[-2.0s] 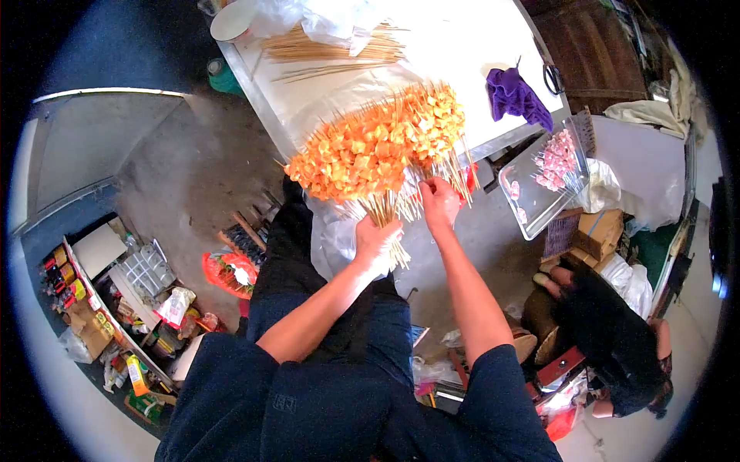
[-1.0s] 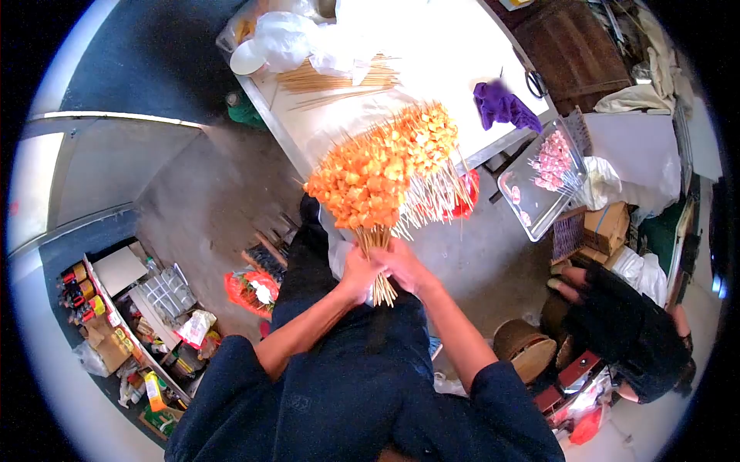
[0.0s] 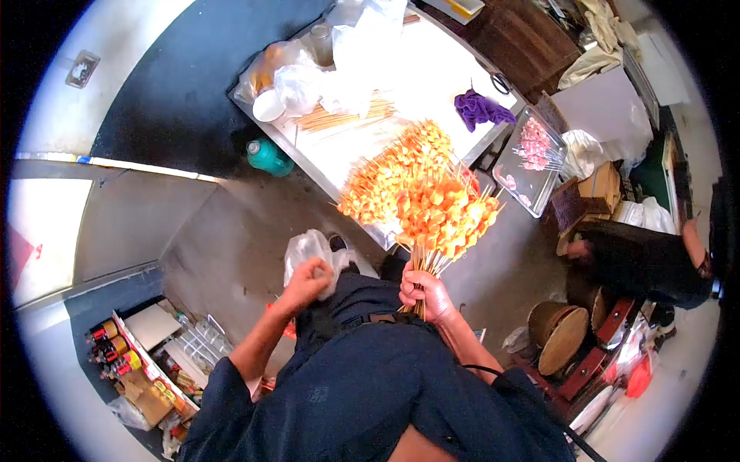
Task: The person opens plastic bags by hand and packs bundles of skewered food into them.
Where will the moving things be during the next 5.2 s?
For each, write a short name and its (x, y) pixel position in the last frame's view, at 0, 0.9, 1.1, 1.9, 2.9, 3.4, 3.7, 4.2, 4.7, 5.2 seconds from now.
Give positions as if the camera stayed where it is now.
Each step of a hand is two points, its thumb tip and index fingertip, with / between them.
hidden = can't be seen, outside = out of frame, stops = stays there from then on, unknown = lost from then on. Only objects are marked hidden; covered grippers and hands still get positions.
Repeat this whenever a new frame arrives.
bundle of orange food skewers: (443, 225) (330, 192) (308, 186) (301, 215) (331, 210) (359, 204) (360, 205) (348, 218) stops
clear plastic bag: (310, 256) (247, 145) (242, 140) (259, 147) (304, 138) (305, 160) (312, 176) (338, 175) (328, 175) (339, 182)
left hand: (325, 281)/(329, 276) (199, 115)/(212, 121) (202, 111)/(219, 118) (212, 143)/(218, 156) (260, 91)/(273, 93) (264, 180)/(269, 169) (285, 186)/(281, 183) (337, 168)/(340, 167) (308, 165)/(306, 155) (343, 178)/(339, 176)
right hand: (410, 273)/(408, 269) (321, 250)/(323, 244) (310, 240)/(309, 225) (337, 243)/(341, 227) (356, 245)/(368, 237) (369, 250)/(378, 242) (370, 252)/(379, 243) (372, 258)/(375, 245) (381, 265)/(385, 253) (379, 263)/(382, 256)

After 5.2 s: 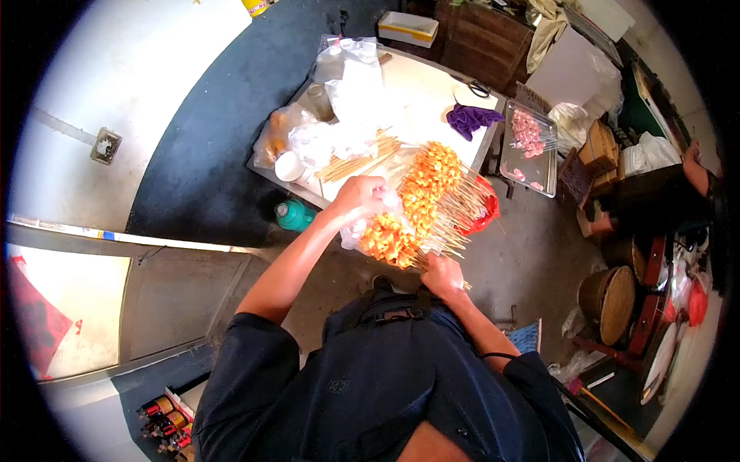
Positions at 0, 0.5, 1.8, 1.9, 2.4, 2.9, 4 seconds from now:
bundle of orange food skewers: (393, 243) (406, 232) (420, 227) (422, 226) (425, 223) (427, 223) (418, 219)
clear plastic bag: (372, 217) (359, 196) (400, 193) (403, 192) (421, 180) (433, 185) (394, 206)
left hand: (384, 197)/(380, 198) (320, 192)/(327, 179) (353, 207)/(348, 190) (364, 203)/(353, 180) (380, 198)/(374, 192) (399, 205)/(391, 177) (371, 159)/(374, 152)
right hand: (430, 270)/(430, 264) (430, 272)/(433, 262) (418, 266)/(421, 263) (417, 266)/(417, 260) (416, 259)/(420, 258) (421, 263)/(414, 253) (413, 287)/(409, 279)

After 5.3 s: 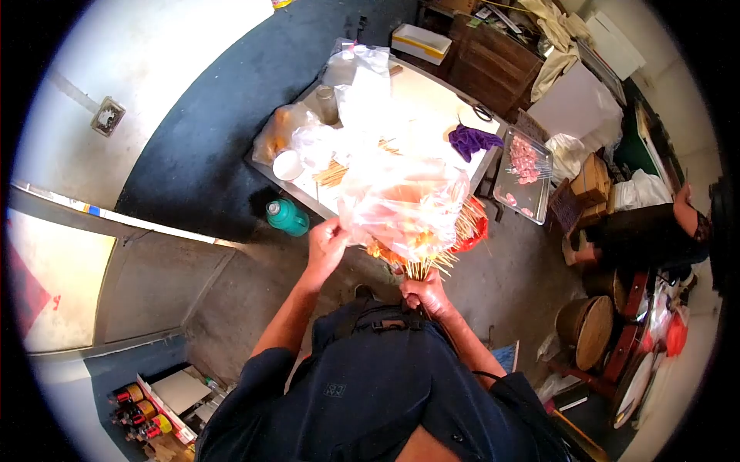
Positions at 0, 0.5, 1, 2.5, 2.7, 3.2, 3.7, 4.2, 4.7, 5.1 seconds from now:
bundle of orange food skewers: (416, 231) (415, 233) (419, 236) (396, 226) (396, 223) (389, 224) (384, 217) (358, 173) (361, 200) (354, 216)
clear plastic bag: (401, 206) (402, 208) (395, 214) (393, 207) (394, 206) (396, 225) (384, 215) (352, 165) (356, 193) (361, 214)
left hand: (347, 230)/(350, 230) (371, 264)/(369, 249) (326, 202)/(323, 207) (404, 287)/(406, 275) (400, 229)/(393, 213) (415, 270)/(413, 272) (410, 239)/(424, 254) (397, 216)/(404, 217) (393, 258)/(398, 254) (393, 281)/(392, 282)
right hand: (403, 288)/(399, 275) (403, 283)/(398, 272) (405, 289)/(402, 278) (392, 260)/(408, 259) (397, 263)/(408, 258) (395, 269)/(400, 266) (405, 260)/(410, 250) (403, 273)/(415, 244) (415, 245)/(412, 244) (452, 243)/(456, 243)

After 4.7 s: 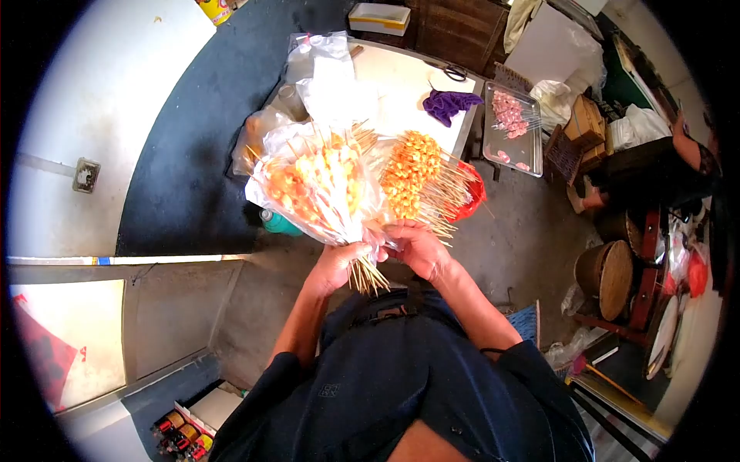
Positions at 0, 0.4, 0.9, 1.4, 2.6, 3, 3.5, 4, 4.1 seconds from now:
bundle of orange food skewers: (323, 194) (322, 211) (336, 198) (350, 195) (373, 197) (385, 191) (394, 187) (350, 207) (346, 212)
clear plastic bag: (318, 188) (327, 208) (341, 195) (353, 195) (371, 191) (388, 185) (393, 183) (350, 203) (345, 208)
left hand: (367, 245)/(373, 240) (374, 269)/(373, 269) (362, 249)/(363, 252) (345, 213)/(345, 210) (408, 258)/(410, 255) (414, 278)/(399, 263) (408, 269)/(396, 269) (400, 244)/(409, 247) (403, 246)/(410, 245)
right hand: (391, 227)/(388, 227) (429, 218)/(432, 217) (385, 266)/(383, 260) (364, 233)/(371, 228) (395, 257)/(391, 244) (407, 272)/(395, 258) (408, 277)/(402, 264) stops

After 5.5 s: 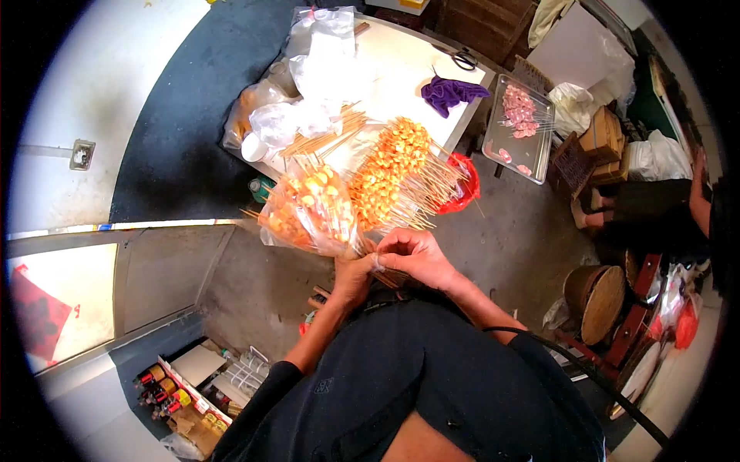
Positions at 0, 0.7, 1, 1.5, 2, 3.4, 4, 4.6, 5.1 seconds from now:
bundle of orange food skewers: (317, 215) (319, 217) (319, 215) (316, 215) (316, 218) (349, 189) (361, 141) (372, 106) (369, 109)
clear plastic bag: (312, 213) (314, 215) (314, 214) (311, 213) (311, 216) (348, 186) (364, 139) (380, 106) (376, 108)
left hand: (381, 256)/(375, 248) (391, 260)/(384, 253) (388, 254)/(382, 251) (384, 250)/(375, 245) (380, 252)/(376, 248) (382, 246)/(365, 223) (340, 178)/(339, 162) (362, 131)/(362, 113) (403, 158)/(403, 155)
right hand: (382, 260)/(380, 252) (394, 257)/(394, 248) (393, 251)/(392, 247) (392, 262)/(390, 254) (390, 252)/(389, 251) (394, 225)/(393, 238) (344, 186)/(347, 195) (454, 304)/(452, 306) (436, 331)/(434, 334)

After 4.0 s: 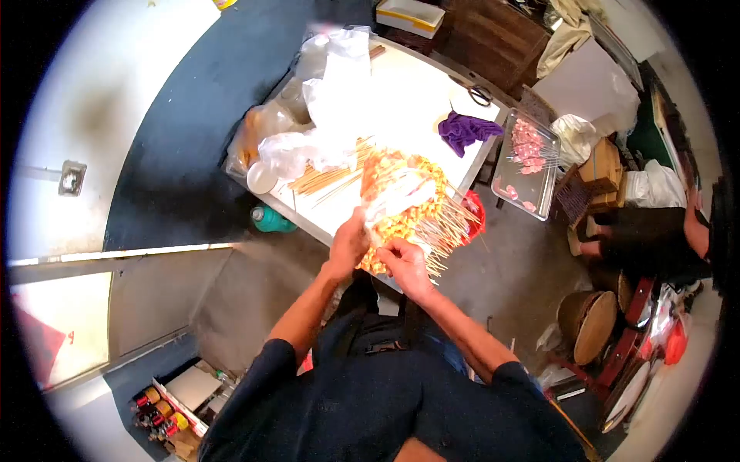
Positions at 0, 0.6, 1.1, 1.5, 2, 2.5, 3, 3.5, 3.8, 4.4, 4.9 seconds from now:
bundle of orange food skewers: (391, 194) (393, 147) (387, 145) stops
clear plastic bag: (394, 192) (400, 144) (392, 143) stops
clear plastic bag: (291, 154) (291, 154) (291, 154) (291, 154) (291, 154) (291, 154) (291, 154) (315, 149) (311, 148) (316, 196) (328, 174)
left hand: (366, 231)/(365, 214) (381, 172)/(381, 152) (435, 217)/(434, 213) outside (549, 460)/(552, 449) outside (381, 213)/(381, 204) (287, 150)/(290, 140) (293, 159)/(294, 156) (281, 192)/(285, 160) (297, 151)/(299, 148)
right hand: (379, 250)/(382, 258) (471, 352)/(470, 354) (453, 375)/(451, 377) (491, 362)/(490, 366) (429, 368)/(435, 356) (375, 194)/(372, 192) (448, 324)/(447, 325) (428, 313)/(427, 311) (424, 323)/(426, 318) (394, 299)/(396, 290) (414, 326)/(415, 319)

